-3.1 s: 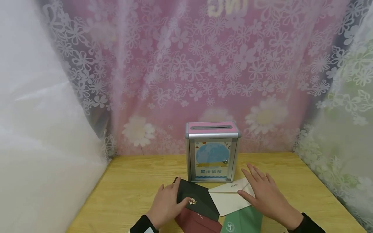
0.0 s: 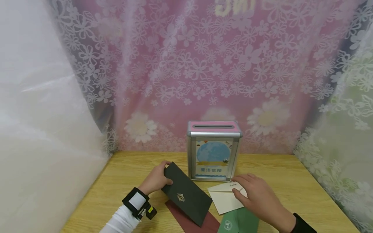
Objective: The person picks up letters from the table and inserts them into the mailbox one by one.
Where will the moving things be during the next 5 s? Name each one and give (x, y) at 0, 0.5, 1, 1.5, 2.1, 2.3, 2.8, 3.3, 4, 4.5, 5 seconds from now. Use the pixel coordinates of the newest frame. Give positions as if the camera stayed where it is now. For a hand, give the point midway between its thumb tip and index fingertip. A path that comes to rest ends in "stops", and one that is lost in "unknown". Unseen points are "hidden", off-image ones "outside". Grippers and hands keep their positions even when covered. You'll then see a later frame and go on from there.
black envelope: (186, 193) (180, 180) (188, 166) (202, 160) (214, 126) (217, 112) (219, 102) (217, 107) (216, 117) (212, 122) (211, 125)
left hand: (176, 171) (175, 162) (185, 159) (201, 150) (207, 132) (210, 120) (210, 110) (209, 111) (206, 113) (204, 115) (203, 124)
right hand: (234, 185) (222, 178) (211, 167) (216, 162) (225, 130) (228, 117) (230, 108) (228, 109) (229, 98) (223, 116) (223, 124)

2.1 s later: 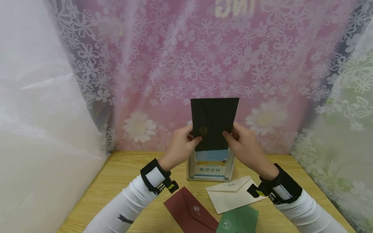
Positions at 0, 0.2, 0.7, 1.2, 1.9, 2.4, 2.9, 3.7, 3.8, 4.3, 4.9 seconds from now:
black envelope: (213, 126) (217, 112) (219, 102) (216, 107) (215, 117) (211, 122) (210, 125) hidden hidden hidden hidden
left hand: (206, 131) (209, 120) (210, 110) (209, 111) (206, 113) (203, 115) (202, 124) (203, 125) (202, 125) (192, 130) (185, 160)
right hand: (225, 129) (228, 117) (229, 108) (227, 109) (228, 99) (222, 116) (222, 124) (222, 124) (223, 124) (233, 128) (243, 138)

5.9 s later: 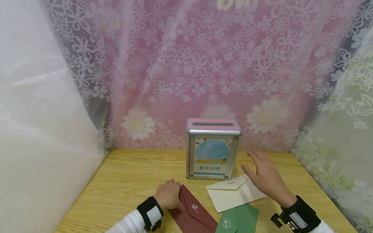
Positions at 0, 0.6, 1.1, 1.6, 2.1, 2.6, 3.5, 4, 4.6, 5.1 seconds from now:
dark red envelope: (190, 212) (188, 212) (188, 212) (188, 212) (186, 209) (179, 198) (198, 184) (204, 173) (212, 143) (216, 113)
left hand: (185, 199) (183, 197) (182, 195) (182, 195) (180, 191) (177, 168) (200, 153) (206, 148) (203, 143) (206, 118)
right hand: (246, 158) (246, 163) (245, 163) (245, 164) (245, 165) (248, 165) (211, 174) (214, 172) (224, 145) (231, 118)

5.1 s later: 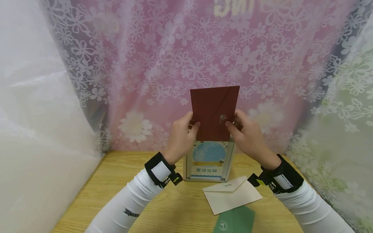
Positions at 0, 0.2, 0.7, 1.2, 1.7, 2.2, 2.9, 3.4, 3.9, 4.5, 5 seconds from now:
dark red envelope: (213, 115) (215, 106) (214, 102) (211, 115) (212, 120) (210, 122) (208, 126) hidden hidden hidden hidden
left hand: (203, 120) (204, 111) (204, 107) (203, 116) (203, 117) (200, 114) (199, 123) (199, 124) (199, 125) (199, 128) (198, 148)
right hand: (227, 120) (228, 111) (227, 107) (226, 110) (228, 105) (222, 116) (220, 125) (220, 125) (220, 125) (222, 124) (237, 128)

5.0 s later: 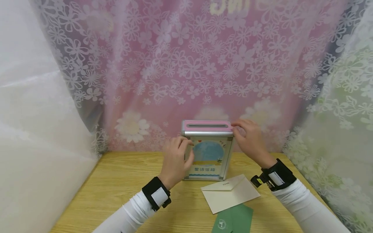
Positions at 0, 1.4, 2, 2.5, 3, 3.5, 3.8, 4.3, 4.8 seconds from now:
cream envelope: (230, 194) (231, 194) (230, 196) (230, 195) (226, 190) (224, 187) (228, 184) (226, 170) (225, 166)
left hand: (196, 147) (220, 199) (218, 195) (218, 193) (218, 189) (219, 182) (216, 173) (209, 165) (208, 169)
right hand: (234, 127) (248, 154) (249, 157) (251, 159) (250, 159) (250, 158) (249, 156) (247, 156) (245, 152)

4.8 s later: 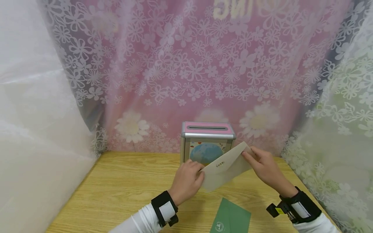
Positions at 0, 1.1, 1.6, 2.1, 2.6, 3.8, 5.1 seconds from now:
cream envelope: (224, 168) (226, 131) (222, 107) (217, 103) (211, 109) (205, 120) (206, 126)
left hand: (207, 170) (209, 147) (204, 125) (201, 118) (198, 123) (195, 110) (198, 124)
right hand: (244, 155) (238, 136) (231, 120) (226, 115) (224, 118) (221, 115) (220, 125)

